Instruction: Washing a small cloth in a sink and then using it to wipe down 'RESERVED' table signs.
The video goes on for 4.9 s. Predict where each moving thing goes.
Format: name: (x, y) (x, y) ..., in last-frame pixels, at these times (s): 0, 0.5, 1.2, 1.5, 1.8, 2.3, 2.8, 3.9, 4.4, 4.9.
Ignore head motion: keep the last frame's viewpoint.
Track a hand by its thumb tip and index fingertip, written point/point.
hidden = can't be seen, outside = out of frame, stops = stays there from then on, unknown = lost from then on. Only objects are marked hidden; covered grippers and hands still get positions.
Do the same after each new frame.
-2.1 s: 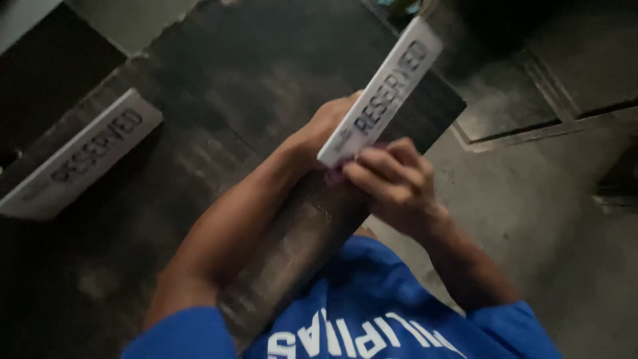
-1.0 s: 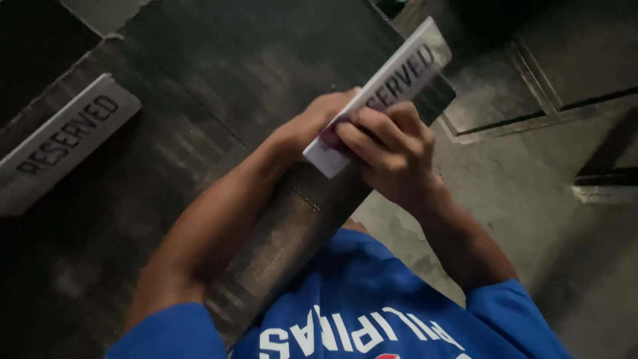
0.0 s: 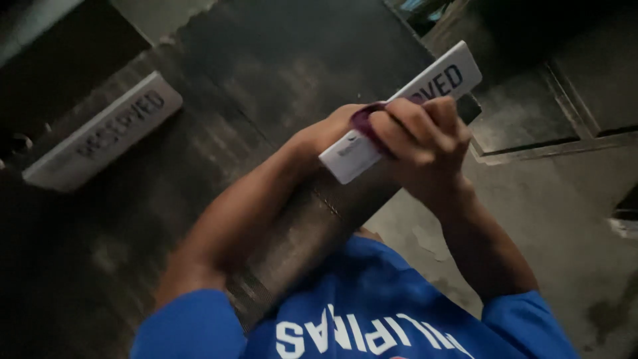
white RESERVED table sign: (401, 112) (380, 104) (394, 123) (391, 131) (389, 125) (390, 118) (388, 150) (389, 122) (387, 114) (379, 106)
small purple cloth: (369, 124) (383, 124) (406, 107) (417, 103) (429, 106) (436, 109) (468, 108) (457, 65) (451, 51) (450, 46)
left hand: (388, 134)/(398, 126) (372, 133)/(384, 116) (378, 151)/(393, 135) (382, 146)/(388, 142) (379, 144)/(382, 144) (379, 142)/(397, 144) (379, 135)/(379, 154) (383, 104)/(395, 122) (388, 112)/(398, 115) (372, 96)/(394, 110)
right hand: (365, 131)/(375, 121) (400, 127)/(396, 123) (407, 104)/(417, 102) (411, 106)/(426, 100) (430, 107)/(442, 98) (435, 113)/(446, 107) (471, 109)/(481, 101) (452, 66)/(460, 63) (436, 67)/(440, 66) (446, 40)/(460, 26)

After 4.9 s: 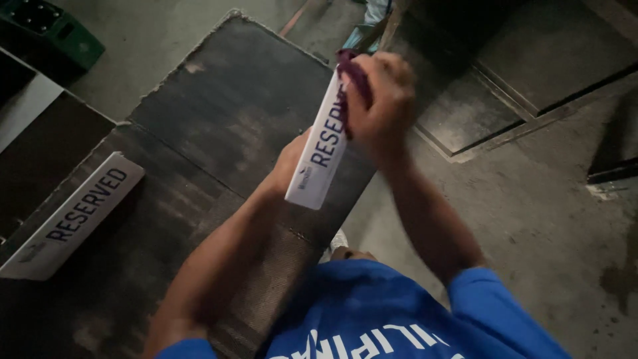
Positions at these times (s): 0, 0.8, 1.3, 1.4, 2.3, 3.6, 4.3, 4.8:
white RESERVED table sign: (325, 138) (313, 110) (321, 120) (326, 128) (283, 104) (299, 143) (291, 149) (293, 145)
small purple cloth: (355, 80) (299, 215) (303, 175) (317, 139) (339, 176) (382, 109) (323, 142) (269, 225)
left hand: (316, 131)/(338, 138) (292, 116)/(315, 124) (318, 139)/(327, 135) (312, 125)/(330, 140) (263, 116)/(297, 126) (228, 150)/(249, 142) (276, 146)/(299, 153) (284, 148)/(305, 160)
right hand: (350, 76)/(356, 64) (290, 215)/(293, 199) (297, 168)/(293, 157) (315, 129)/(316, 125) (336, 168)/(331, 147) (406, 80)/(378, 73) (315, 139)/(344, 112) (275, 233)/(262, 230)

